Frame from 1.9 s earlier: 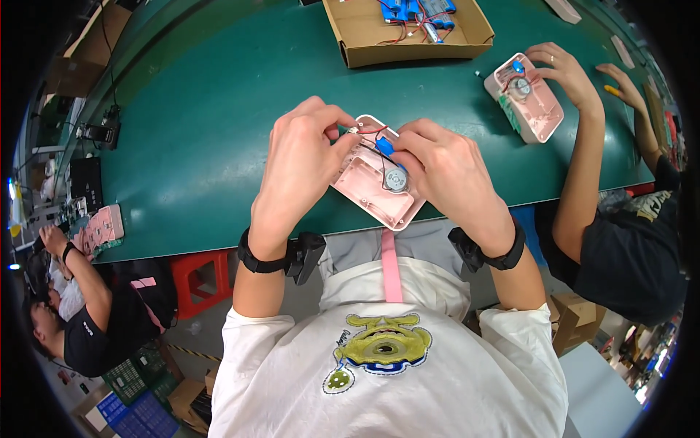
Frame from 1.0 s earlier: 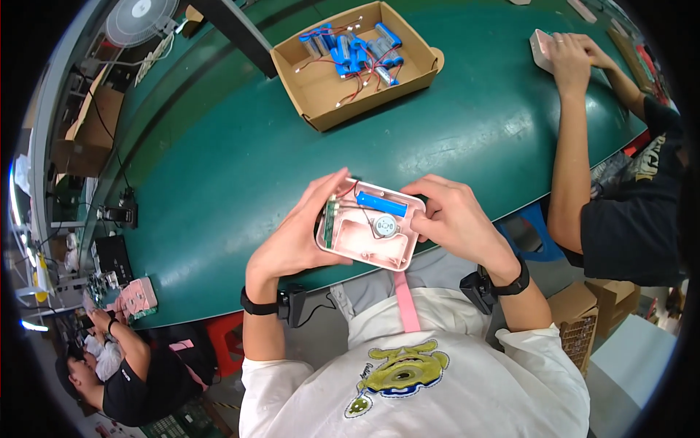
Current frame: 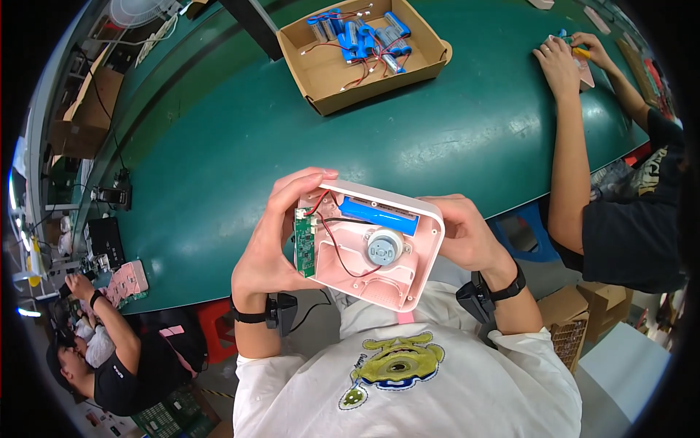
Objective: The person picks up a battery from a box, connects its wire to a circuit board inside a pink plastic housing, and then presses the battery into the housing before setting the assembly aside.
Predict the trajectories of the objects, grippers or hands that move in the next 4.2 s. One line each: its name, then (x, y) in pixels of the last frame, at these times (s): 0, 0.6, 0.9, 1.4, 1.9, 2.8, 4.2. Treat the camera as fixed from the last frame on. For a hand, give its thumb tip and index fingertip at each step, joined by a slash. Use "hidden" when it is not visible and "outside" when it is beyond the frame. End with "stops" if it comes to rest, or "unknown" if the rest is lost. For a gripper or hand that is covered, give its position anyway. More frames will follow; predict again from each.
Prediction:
pink plastic housing with motor: (370, 245) (374, 237) (376, 236) (380, 227) (396, 224) stops
blue cylindrical battery: (378, 216) (383, 207) (385, 203) (392, 200) hidden hidden hidden
green circuit board: (305, 242) (319, 229) (326, 225) (337, 218) (366, 207) (369, 202) (373, 198)
right hand: (412, 245)/(393, 216) (410, 230)/(401, 213) (411, 226)/(400, 209) (417, 220)/(402, 205) (411, 209)/(390, 193) (395, 194)/(385, 183) (401, 190)/(390, 182)

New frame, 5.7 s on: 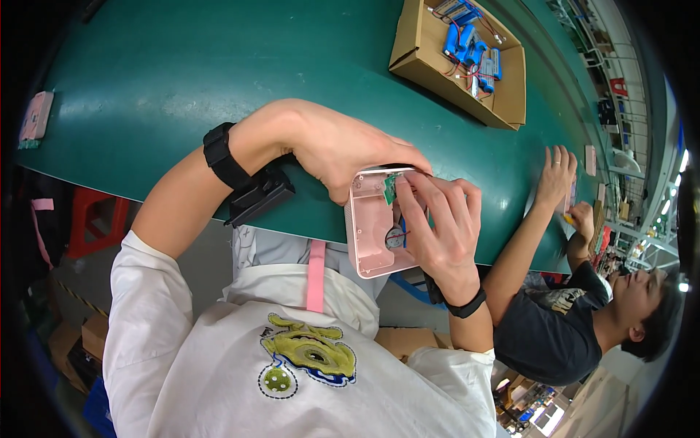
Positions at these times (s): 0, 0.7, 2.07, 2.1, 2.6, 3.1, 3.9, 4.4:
pink plastic housing with motor: (386, 221) (386, 222) (383, 221) (382, 221) (383, 222) (382, 221) (411, 214) (498, 199)
blue cylindrical battery: hidden hidden hidden hidden hidden hidden (436, 219) (510, 209)
green circuit board: (390, 187) (378, 185) (373, 181) (373, 181) (373, 181) (377, 180) (399, 182) (503, 169)
left hand: (343, 198)/(424, 172) (346, 198)/(426, 174) (337, 195)/(420, 169) (337, 195)/(419, 169) (339, 194)/(422, 169) (343, 194)/(419, 172) (370, 205)/(441, 168) (252, 155)/(273, 111)
right hand: (415, 205)/(404, 180) (405, 212)/(394, 181) (401, 207)/(395, 185) (401, 207)/(394, 185) (399, 206)/(393, 191) (400, 194)/(403, 192) (376, 247)/(441, 202) (486, 209)/(519, 194)

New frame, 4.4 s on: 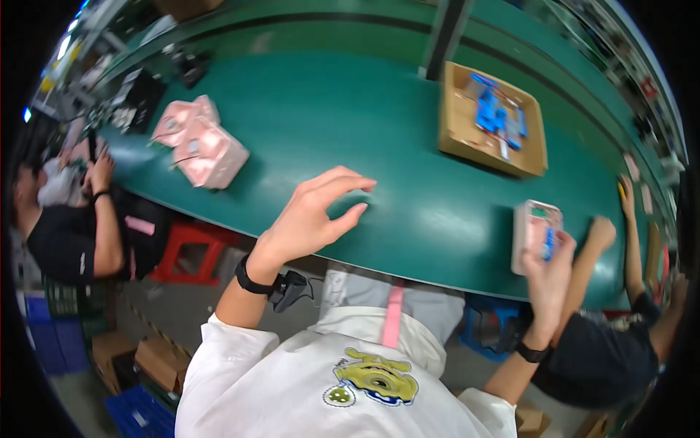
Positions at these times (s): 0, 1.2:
pink plastic housing with motor: (538, 238) (558, 221)
blue cylindrical battery: (549, 243) (566, 227)
pink plastic housing with motor: (210, 155) (234, 171)
pink plastic housing with motor: (183, 122) (207, 126)
left hand: (350, 210)/(364, 181) (183, 131)/(195, 125)
right hand: (531, 250)/(559, 231) (245, 207)/(245, 137)

